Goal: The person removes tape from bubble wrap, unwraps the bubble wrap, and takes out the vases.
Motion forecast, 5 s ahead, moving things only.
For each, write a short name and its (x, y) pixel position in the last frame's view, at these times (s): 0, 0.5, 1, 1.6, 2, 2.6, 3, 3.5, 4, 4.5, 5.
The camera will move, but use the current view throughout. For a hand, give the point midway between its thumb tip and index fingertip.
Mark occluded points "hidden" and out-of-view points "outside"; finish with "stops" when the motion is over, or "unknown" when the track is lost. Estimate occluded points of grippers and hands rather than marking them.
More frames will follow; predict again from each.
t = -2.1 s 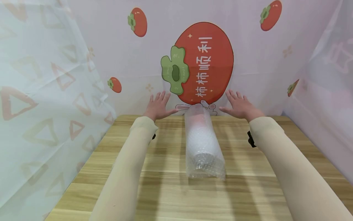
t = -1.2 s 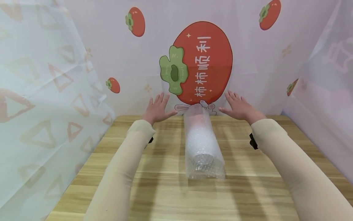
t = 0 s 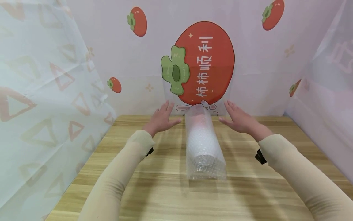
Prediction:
left hand: (174, 111) (179, 118) (183, 125) (188, 129) (190, 128) (191, 130) stops
right hand: (220, 111) (221, 118) (220, 125) (217, 131) (214, 134) (212, 135) (211, 135) (208, 136) (207, 138) (210, 136) (211, 136)

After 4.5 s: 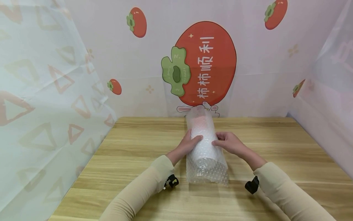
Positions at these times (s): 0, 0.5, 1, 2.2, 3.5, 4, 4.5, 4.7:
right hand: (211, 138) (212, 138) (213, 138) (211, 140) (212, 136) (212, 130) (211, 126) (210, 126)

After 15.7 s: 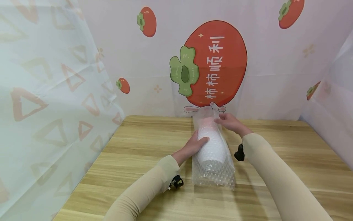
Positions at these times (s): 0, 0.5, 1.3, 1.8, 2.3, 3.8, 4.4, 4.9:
clear bubble wrap sheet: (212, 148) (212, 148) (213, 148) (212, 148) (215, 148) (219, 149) stops
right hand: (215, 118) (213, 120) (213, 124) (214, 121) (215, 122) (232, 132) (237, 138) (239, 142)

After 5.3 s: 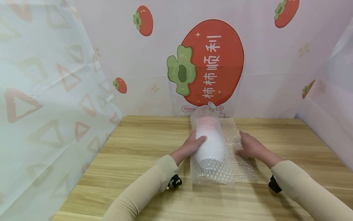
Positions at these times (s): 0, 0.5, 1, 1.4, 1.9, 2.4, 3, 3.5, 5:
right hand: (236, 142) (234, 143) (230, 149) (230, 153) stops

